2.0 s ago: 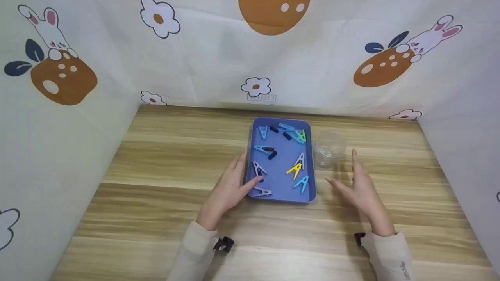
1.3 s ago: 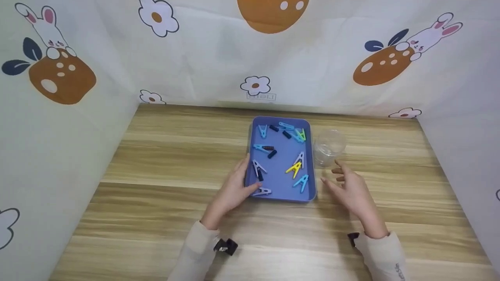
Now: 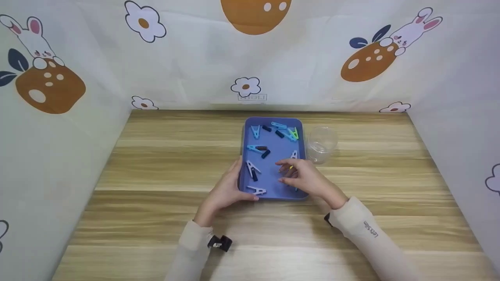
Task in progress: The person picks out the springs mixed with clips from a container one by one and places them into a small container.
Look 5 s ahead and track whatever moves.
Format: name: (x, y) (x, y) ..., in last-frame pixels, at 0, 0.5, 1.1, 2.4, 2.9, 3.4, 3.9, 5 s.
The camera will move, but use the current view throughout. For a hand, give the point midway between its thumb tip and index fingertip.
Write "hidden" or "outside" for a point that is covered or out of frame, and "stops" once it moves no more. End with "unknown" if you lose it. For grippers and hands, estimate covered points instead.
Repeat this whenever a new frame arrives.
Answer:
small black spring: (255, 176) (255, 176) (255, 176) (255, 175) (256, 170) (263, 164) (271, 160) (298, 147)
right hand: (275, 175) (264, 181) (256, 180) (251, 179) (253, 175) (260, 169) (267, 164) (295, 152)

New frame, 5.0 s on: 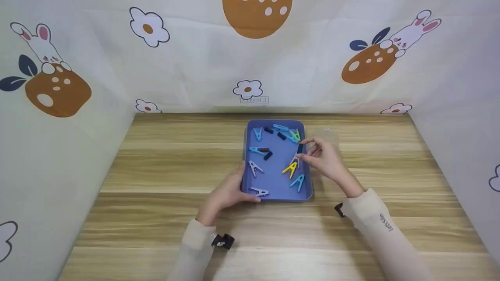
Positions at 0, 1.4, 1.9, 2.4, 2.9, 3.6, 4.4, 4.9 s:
small black spring: (300, 148) (328, 143) (330, 143) (331, 142) hidden hidden hidden hidden
right hand: (297, 153) (324, 148) (326, 147) (327, 147) (327, 146) (325, 148) (303, 149) (289, 152)

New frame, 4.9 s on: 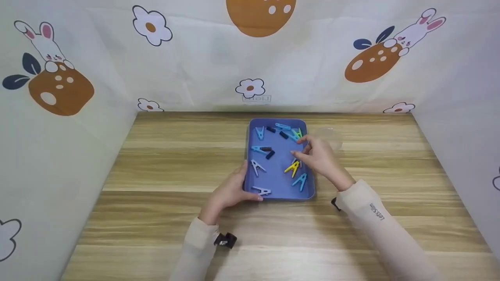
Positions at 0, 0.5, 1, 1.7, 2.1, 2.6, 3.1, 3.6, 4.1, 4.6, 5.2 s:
small black spring: (270, 155) (270, 155) (270, 155) (270, 155) (270, 155) (272, 155) (273, 153) (279, 149) (290, 143) (303, 142) (314, 140)
right hand: (292, 151) (279, 154) (274, 157) (270, 159) (268, 159) (268, 158) (271, 157) (276, 153) (288, 147) (300, 146) (311, 144)

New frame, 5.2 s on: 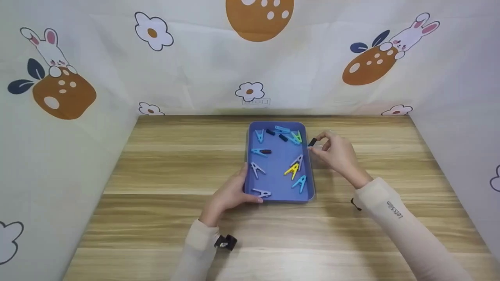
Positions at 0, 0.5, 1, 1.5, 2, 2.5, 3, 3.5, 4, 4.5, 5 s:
small black spring: (312, 142) (323, 142) (331, 143) (315, 162) (315, 162) (315, 162) (315, 162) (315, 162) (315, 162) hidden hidden
right hand: (310, 146) (322, 147) (329, 148) (329, 149) (329, 147) (324, 144) (312, 139) (301, 137) (285, 134) (277, 138) (272, 145)

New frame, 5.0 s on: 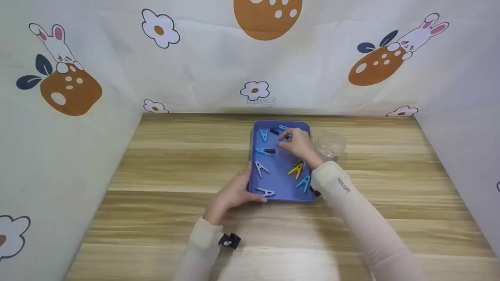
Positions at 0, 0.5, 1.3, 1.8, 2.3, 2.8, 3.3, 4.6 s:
small dark brown spring: (270, 151) (270, 151) (270, 149) (272, 146) (274, 144) (278, 143) (285, 143) (311, 139)
right hand: (276, 145) (273, 151) (272, 154) (273, 150) (276, 147) (280, 146) (287, 147) (314, 144)

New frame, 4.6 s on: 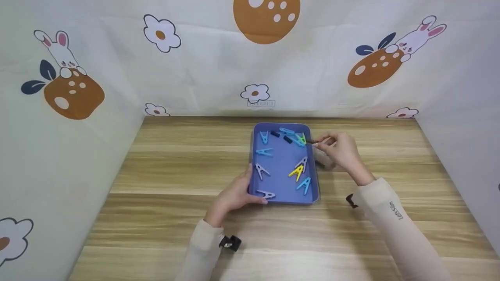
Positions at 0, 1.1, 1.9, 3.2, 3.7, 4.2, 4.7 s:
small dark brown spring: (311, 141) (329, 147) (332, 153) hidden hidden hidden hidden
right hand: (314, 146) (332, 153) (332, 153) (323, 148) (312, 145) (303, 142) (294, 138)

